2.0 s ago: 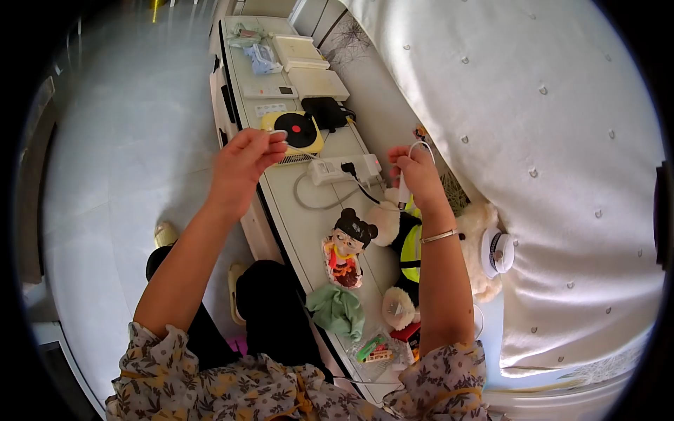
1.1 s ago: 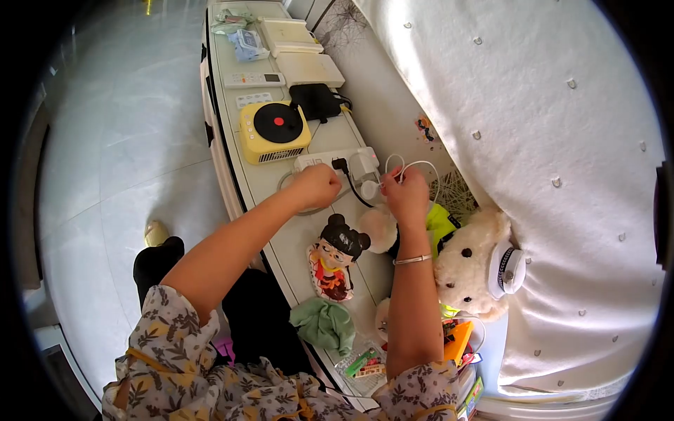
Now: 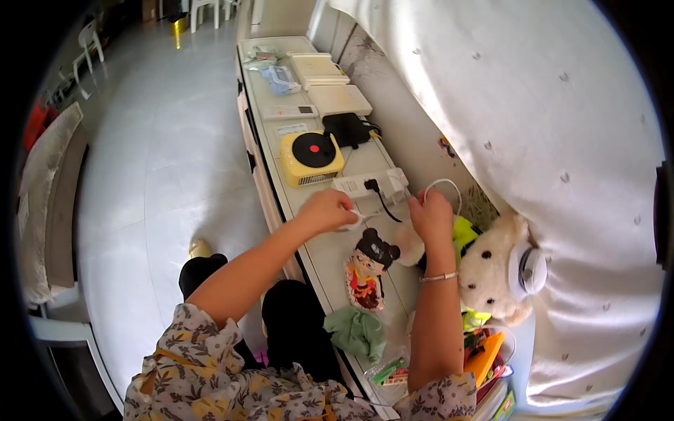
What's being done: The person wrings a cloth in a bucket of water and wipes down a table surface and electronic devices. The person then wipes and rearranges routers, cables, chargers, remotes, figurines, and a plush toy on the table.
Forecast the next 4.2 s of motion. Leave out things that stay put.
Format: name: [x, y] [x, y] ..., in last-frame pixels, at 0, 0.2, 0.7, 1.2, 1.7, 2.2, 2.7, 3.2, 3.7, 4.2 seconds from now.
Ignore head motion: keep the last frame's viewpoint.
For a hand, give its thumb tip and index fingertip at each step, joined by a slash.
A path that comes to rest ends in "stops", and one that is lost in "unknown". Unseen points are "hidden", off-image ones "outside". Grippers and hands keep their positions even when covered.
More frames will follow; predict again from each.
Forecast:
white charger with cable and round puck: [421, 195] [431, 196] [406, 196] [429, 205] [469, 220] [233, 324] [209, 299] [179, 142] [260, 71] [291, 97]
green cloth: [356, 333] [356, 333] [356, 333] [356, 333] [356, 333] [356, 333] [356, 333] [348, 320] [350, 324] [353, 327]
left hand: [354, 220]/[345, 213] [337, 217]/[329, 211] [338, 225]/[339, 217] [307, 229]/[313, 217] [138, 207]/[158, 167] [218, 312]/[220, 298] [213, 324]/[206, 286] [185, 165]/[183, 121] [255, 85]/[263, 59] [281, 105]/[295, 84]
right hand: [411, 198]/[422, 198] [424, 198]/[429, 203] [399, 220]/[401, 216] [419, 209]/[420, 205] [466, 153]/[456, 166] [227, 290]/[215, 286] [251, 317]/[242, 304] [348, 347]/[357, 332] [340, 337]/[351, 319] [349, 323]/[353, 311]

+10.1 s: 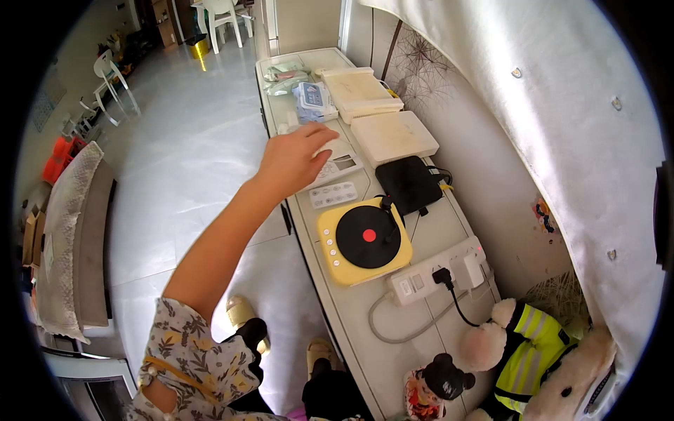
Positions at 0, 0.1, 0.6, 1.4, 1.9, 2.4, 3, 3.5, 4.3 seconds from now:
green cloth: hidden outside outside [452, 378] [428, 385] outside outside hidden [565, 415]
girl figurine with hair buns: [434, 387] [434, 387] [434, 387] [394, 404] [400, 388] [414, 414] hidden hidden hidden
teddy bear in police uniform: [542, 370] [542, 370] [542, 370] [542, 370] [542, 370] [542, 370] [536, 377] [530, 390] [535, 402]

